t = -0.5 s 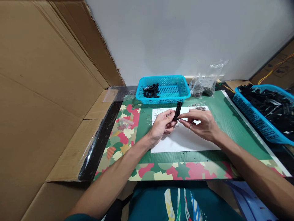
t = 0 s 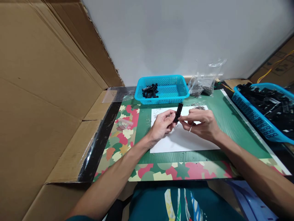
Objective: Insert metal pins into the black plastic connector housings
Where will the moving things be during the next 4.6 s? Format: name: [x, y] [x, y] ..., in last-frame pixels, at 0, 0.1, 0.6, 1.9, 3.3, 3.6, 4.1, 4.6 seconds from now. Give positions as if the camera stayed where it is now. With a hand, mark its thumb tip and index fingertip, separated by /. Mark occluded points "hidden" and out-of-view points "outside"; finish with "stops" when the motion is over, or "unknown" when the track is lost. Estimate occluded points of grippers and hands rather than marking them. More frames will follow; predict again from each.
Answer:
black plastic connector housing: [178, 112] [178, 112] [177, 113] [181, 122] [178, 126] [178, 122] [175, 113] hidden
thin metal rod tool: [191, 128] [191, 128] [189, 131] [193, 112] [182, 113] [185, 108] hidden hidden
left hand: [179, 113]/[179, 118] [179, 113]/[179, 118] [179, 113]/[177, 118] [178, 125]/[178, 122] [179, 128]/[178, 128] [177, 125]/[177, 125] [170, 116]/[171, 111] [157, 104]/[160, 104]
right hand: [183, 120]/[179, 123] [183, 120]/[179, 123] [182, 121]/[178, 124] [193, 104]/[183, 108] [179, 120]/[182, 125] [182, 113]/[184, 120] [182, 112]/[181, 113] [281, 87]/[280, 88]

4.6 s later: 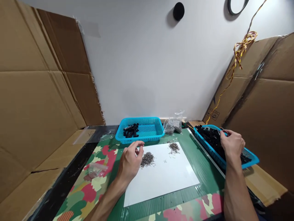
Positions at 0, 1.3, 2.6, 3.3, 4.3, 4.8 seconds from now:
black plastic connector housing: hidden hidden [154, 152] [157, 154] [157, 157] [162, 163]
thin metal rod tool: hidden hidden [167, 164] [168, 150] hidden hidden
left hand: [141, 146]/[144, 145] [139, 131]/[136, 130] [158, 155]/[157, 158] [160, 158]/[159, 157] [160, 160]/[161, 162] [162, 169]/[164, 161]
right hand: [221, 130]/[222, 130] [171, 161]/[169, 164] [170, 161]/[172, 165] [164, 157]/[166, 159] [162, 159]/[163, 162] [167, 158]/[170, 160]

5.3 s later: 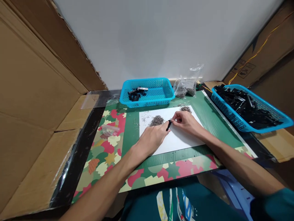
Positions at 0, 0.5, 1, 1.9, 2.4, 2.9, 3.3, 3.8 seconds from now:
right hand: [172, 120]/[173, 122] [173, 123]/[173, 124] [172, 120]/[172, 122] [172, 121]/[173, 124] [173, 122]/[173, 125] [173, 122]/[175, 126] [172, 119]/[174, 123] [178, 107]/[175, 118]

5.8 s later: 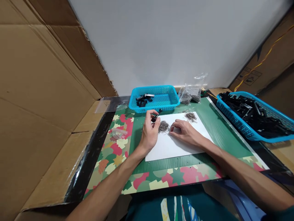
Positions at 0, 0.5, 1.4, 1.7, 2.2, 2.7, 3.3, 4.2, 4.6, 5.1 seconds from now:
black plastic connector housing: [163, 118] [162, 116] [166, 118] [166, 118] [171, 119] [174, 118] [173, 120] [172, 119] [173, 120] [170, 127]
thin metal rod tool: [170, 128] [173, 128] hidden hidden [181, 129] [182, 133] [181, 134] [179, 130] stops
right hand: [170, 132]/[171, 133] [172, 134]/[172, 134] [173, 127]/[173, 128] [173, 127]/[173, 128] [178, 125]/[176, 127] [177, 127]/[175, 130] [176, 129]/[175, 133] [175, 128]/[173, 124] [175, 129]/[172, 127] [175, 128]/[171, 128]

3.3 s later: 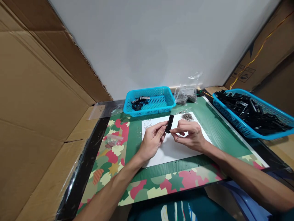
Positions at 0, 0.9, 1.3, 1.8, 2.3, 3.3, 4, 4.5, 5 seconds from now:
black plastic connector housing: [170, 123] [168, 122] [169, 123] [166, 131] [169, 130] [171, 133] [172, 134] [172, 137] [174, 131]
thin metal rod tool: [178, 138] [175, 134] [175, 137] [174, 135] [176, 132] [176, 117] [176, 120] [173, 124] [180, 117]
left hand: [167, 126]/[170, 122] [166, 124]/[169, 121] [165, 125]/[169, 121] [165, 125]/[170, 126] [170, 132]/[168, 128] [171, 136]/[171, 133] [171, 137]/[171, 137] stops
right hand: [173, 133]/[172, 137] [172, 131]/[169, 128] [172, 132]/[169, 131] [171, 131]/[168, 131] [174, 129]/[170, 132] [171, 122]/[173, 130] [170, 124]/[174, 133] [169, 126]/[173, 134] [177, 119]/[182, 131]

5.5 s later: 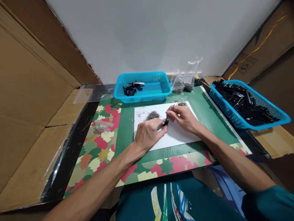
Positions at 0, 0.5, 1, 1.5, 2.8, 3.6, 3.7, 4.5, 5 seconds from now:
black plastic connector housing: [165, 123] [165, 124] [165, 124] [164, 113] hidden hidden hidden hidden hidden
black plastic connector housing: hidden hidden hidden hidden hidden [132, 78] [132, 77] [157, 112] [158, 112]
left hand: [164, 126]/[163, 126] [164, 126]/[164, 127] [165, 126]/[164, 128] [159, 120]/[159, 115] [135, 83]/[132, 79] [134, 81]/[133, 78] [132, 79]/[134, 78] [160, 114]/[161, 116] [157, 112]/[162, 115]

